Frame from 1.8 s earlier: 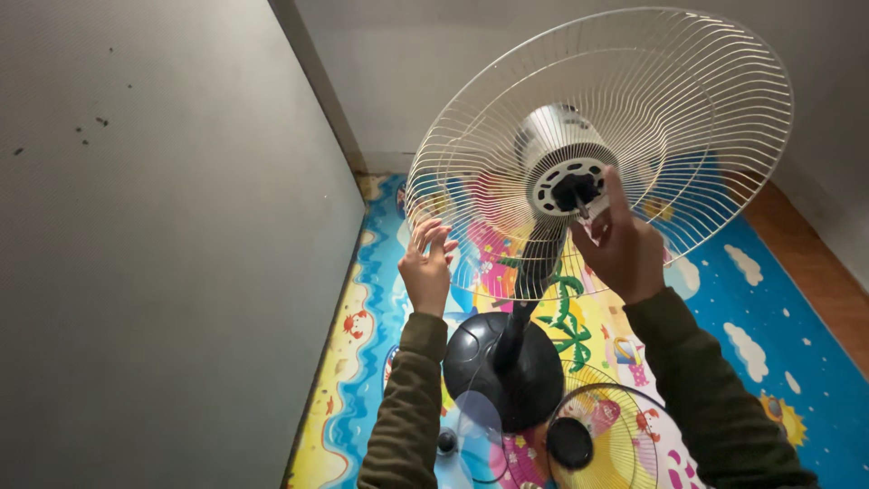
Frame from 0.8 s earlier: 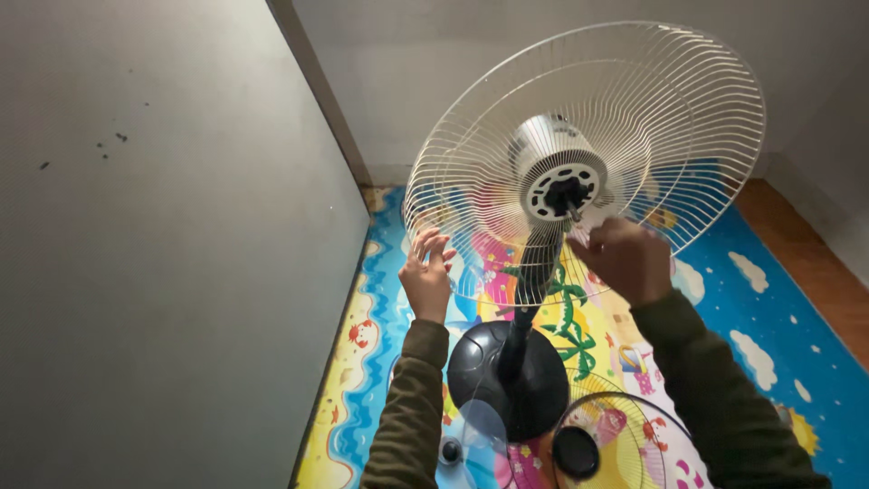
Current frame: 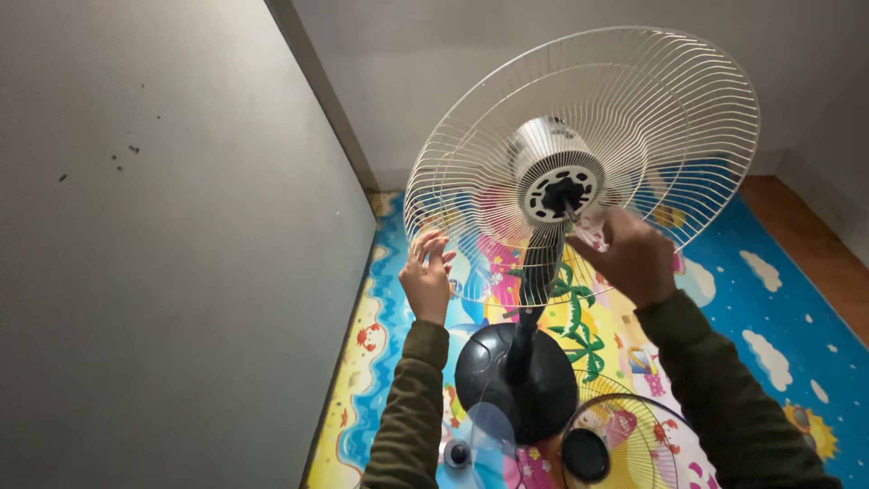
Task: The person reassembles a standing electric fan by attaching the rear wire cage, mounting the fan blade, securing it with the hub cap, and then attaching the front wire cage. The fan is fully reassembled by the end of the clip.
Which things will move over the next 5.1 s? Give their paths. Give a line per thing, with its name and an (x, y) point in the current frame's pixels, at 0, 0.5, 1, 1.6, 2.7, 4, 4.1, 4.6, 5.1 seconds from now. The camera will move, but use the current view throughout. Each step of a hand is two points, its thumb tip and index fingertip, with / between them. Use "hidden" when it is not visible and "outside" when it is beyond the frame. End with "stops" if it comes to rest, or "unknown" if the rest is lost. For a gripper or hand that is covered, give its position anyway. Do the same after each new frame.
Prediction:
left hand: (440, 245)/(438, 235) (438, 243)/(436, 234) (436, 236)/(434, 227) (435, 234)/(434, 224) (437, 230)/(435, 220) (427, 224)/(426, 213) (428, 225)/(425, 214) (429, 223)/(428, 224) (428, 222)/(429, 222)
right hand: (565, 244)/(593, 217) (568, 241)/(587, 195) (558, 238)/(582, 211) (545, 209)/(569, 218) (554, 208)/(581, 189) (736, 176)/(712, 165) (733, 177)/(709, 166) (574, 247)/(591, 207) (538, 215)/(579, 201)

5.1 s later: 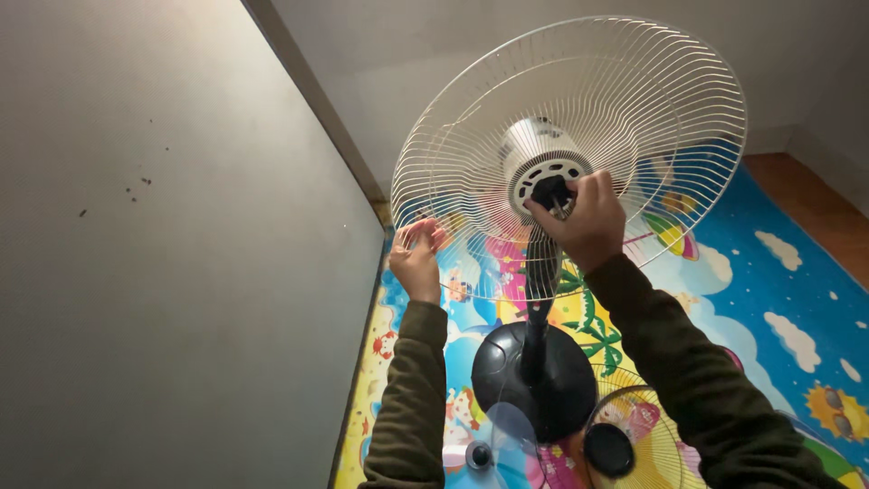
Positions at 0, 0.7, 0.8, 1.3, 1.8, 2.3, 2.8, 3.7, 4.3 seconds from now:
right hand: (533, 206)/(572, 189) (542, 208)/(557, 176) (539, 207)/(558, 176) (541, 204)/(577, 192) (543, 214)/(563, 189) (537, 201)/(566, 176) (542, 215)/(565, 179) (537, 200)/(574, 193) (543, 211)/(555, 176)

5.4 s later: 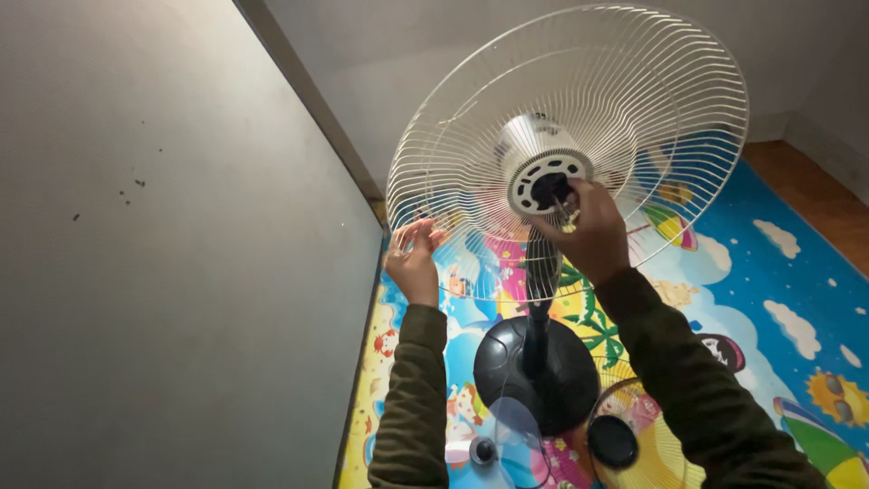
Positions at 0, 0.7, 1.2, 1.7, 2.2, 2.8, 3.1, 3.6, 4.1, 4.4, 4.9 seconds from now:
left hand: (425, 220)/(424, 219) (430, 219)/(428, 219) (432, 219)/(430, 221) (427, 214)/(426, 214) (426, 215)/(425, 216) (429, 216)/(427, 217) (430, 219)/(429, 220) (431, 220)/(428, 220) (435, 220)/(433, 221) (429, 219)/(427, 219) (425, 174)/(374, 144)
right hand: (539, 211)/(573, 181) (548, 210)/(571, 179) (550, 210)/(571, 175) (561, 203)/(556, 173) (548, 207)/(569, 178) (540, 203)/(575, 192) (555, 214)/(572, 174) (546, 209)/(573, 178) (536, 194)/(565, 196) (569, 245)/(602, 239) (574, 230)/(591, 185)

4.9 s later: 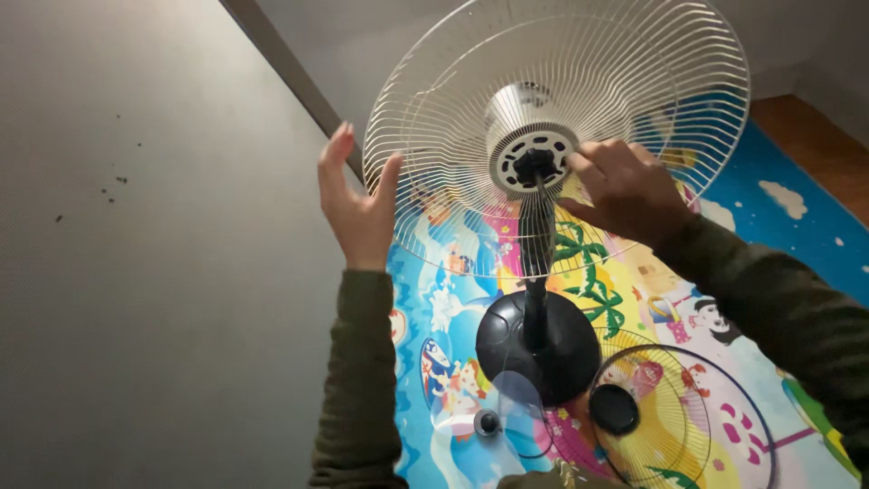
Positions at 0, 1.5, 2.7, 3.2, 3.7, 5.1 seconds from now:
white rear wire cage: (554, 125) (565, 124) (604, 113) (568, 123) stops
black ribbed lock nut: (534, 166) (543, 162) (559, 161) (555, 167) (543, 171) (543, 171)
left hand: (402, 157)/(348, 129) (447, 49)/(447, 46) (463, 46)/(454, 33) (529, 191)/(515, 168) (551, 192)/(525, 161) (558, 187)/(530, 157)
right hand: (562, 205)/(577, 158) (525, 177)/(570, 160) (544, 196)/(582, 188) (609, 179)/(624, 156) (568, 175)/(557, 153) (557, 170)/(544, 146)

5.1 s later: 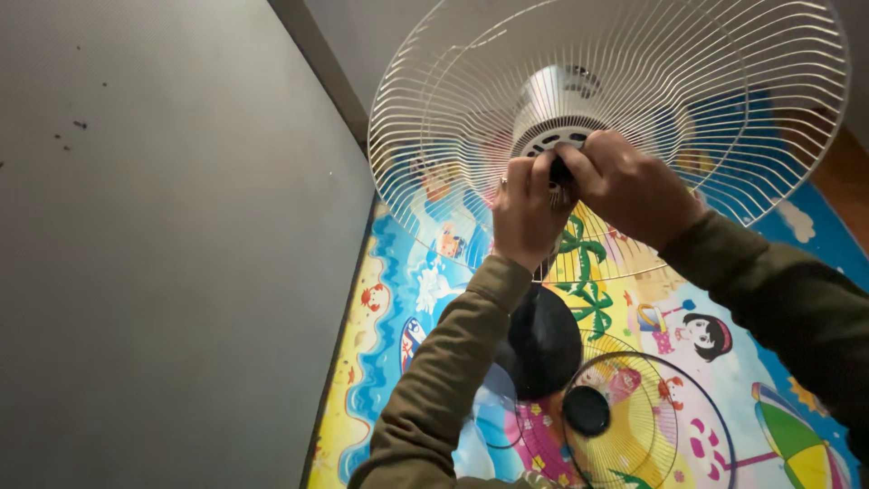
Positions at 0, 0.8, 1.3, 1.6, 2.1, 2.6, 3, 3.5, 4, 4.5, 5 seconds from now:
black ribbed lock nut: (561, 168) (544, 183) (544, 183) hidden hidden hidden hidden hidden hidden hidden hidden
translucent three-wing fan blade: (483, 414) (483, 414) (483, 414) (483, 414) (483, 414) (483, 414) (483, 414) (477, 394) (581, 374) (655, 366) (685, 265)
small black hub cap: (472, 409) (472, 409) (472, 409) (472, 409) (472, 409) (469, 395) (455, 396) (432, 417) (486, 422) (528, 453) (440, 369)
left hand: (574, 189)/(550, 151) (547, 277)/(544, 261) (579, 345)/(575, 334) (550, 415)/(541, 397) (485, 438)/(473, 429) (476, 417)/(457, 404) (460, 407)/(447, 410) (424, 430)/(419, 420) (473, 376)/(474, 371) (487, 357)/(500, 354) (453, 308)/(447, 295)
right hand: (577, 170)/(568, 141) (639, 295)/(647, 269) (652, 408)/(648, 400) (655, 450)/(668, 440) (673, 443)/(667, 438) (685, 468)/(707, 459) (520, 443)/(521, 432) (518, 435)/(512, 431) (634, 411)/(624, 396) (780, 400)/(746, 357) (840, 288)/(798, 274)

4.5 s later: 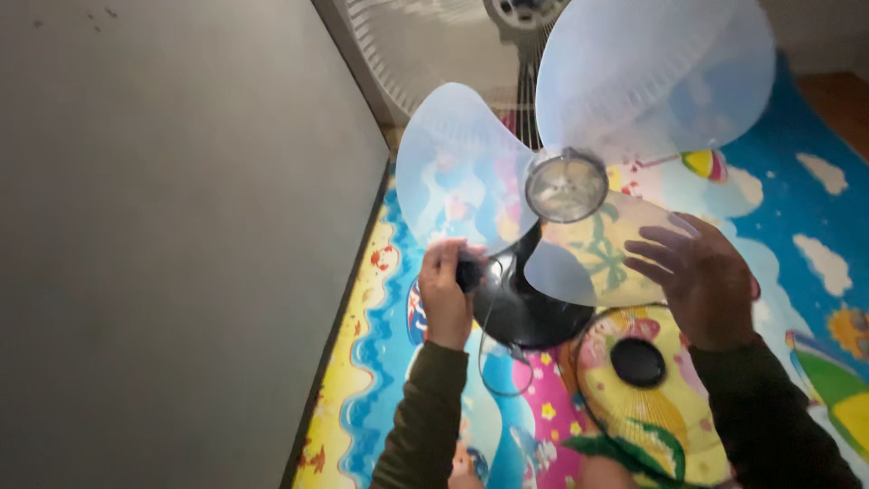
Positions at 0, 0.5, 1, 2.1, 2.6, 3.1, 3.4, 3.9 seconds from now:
translucent three-wing fan blade: (565, 185) (553, 51) outside outside outside outside outside (548, 16)
small black hub cap: (467, 273) (360, 106) (380, 80) (392, 84) (378, 80) (373, 73) (378, 70) (387, 63)
left hand: (450, 246)/(461, 244) (411, 182)/(408, 177) (422, 159)/(408, 153) (420, 132)/(410, 129) (411, 130)/(402, 124) (407, 134)/(397, 128) (410, 139)/(401, 133) (422, 137)/(412, 138)
right hand: (696, 246)/(671, 223) (711, 115)/(687, 119) (704, 34)/(691, 51) outside/(681, 8) (690, 9)/(686, 21) (690, 20)/(687, 27) (692, 24)/(686, 30) (687, 40)/(688, 42)

